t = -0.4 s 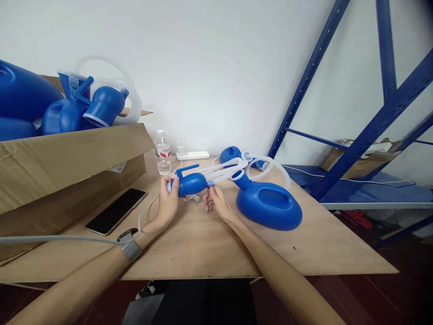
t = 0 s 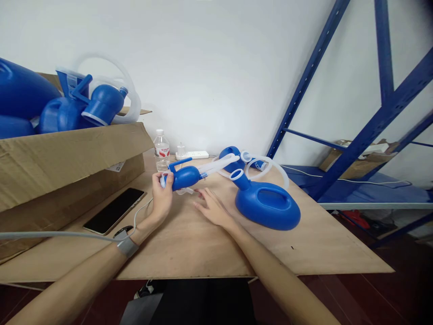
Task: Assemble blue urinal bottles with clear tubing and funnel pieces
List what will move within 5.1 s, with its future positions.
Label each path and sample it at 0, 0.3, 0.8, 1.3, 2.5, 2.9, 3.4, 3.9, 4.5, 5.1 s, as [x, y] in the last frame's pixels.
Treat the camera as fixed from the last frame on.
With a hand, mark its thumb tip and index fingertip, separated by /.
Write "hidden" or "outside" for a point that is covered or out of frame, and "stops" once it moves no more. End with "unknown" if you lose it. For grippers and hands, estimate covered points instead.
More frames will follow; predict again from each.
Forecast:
blue funnel cup with handle: [185, 177] [188, 179] [172, 158] [197, 177] [193, 173] stops
clear tubing with white cap: [219, 164] [222, 170] [201, 170] [217, 178] [216, 166] [218, 166] [214, 162] stops
blue urinal bottle: [267, 205] [267, 205] [267, 205] [267, 205] [256, 204] stops
left hand: [170, 172]/[167, 175] [175, 172]/[172, 175] [163, 155]/[156, 161] [193, 179]/[190, 167] [231, 189]/[236, 169] [228, 193]/[234, 171] [241, 179]/[237, 174] [238, 181]/[230, 182] [238, 183]/[231, 183] [241, 179]/[232, 184]
right hand: [194, 202]/[194, 192] [189, 202]/[190, 186] [225, 209]/[206, 202] [250, 174]/[243, 170] [234, 195]/[236, 183] [231, 194]/[234, 187] [230, 195]/[231, 180] [238, 184]/[231, 175] [237, 189]/[232, 187] [237, 189]/[231, 185]

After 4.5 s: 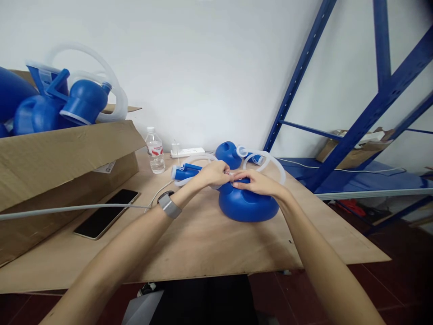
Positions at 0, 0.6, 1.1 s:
left hand: [232, 178]/[225, 179] [236, 174]/[227, 180] [224, 190]/[232, 176]

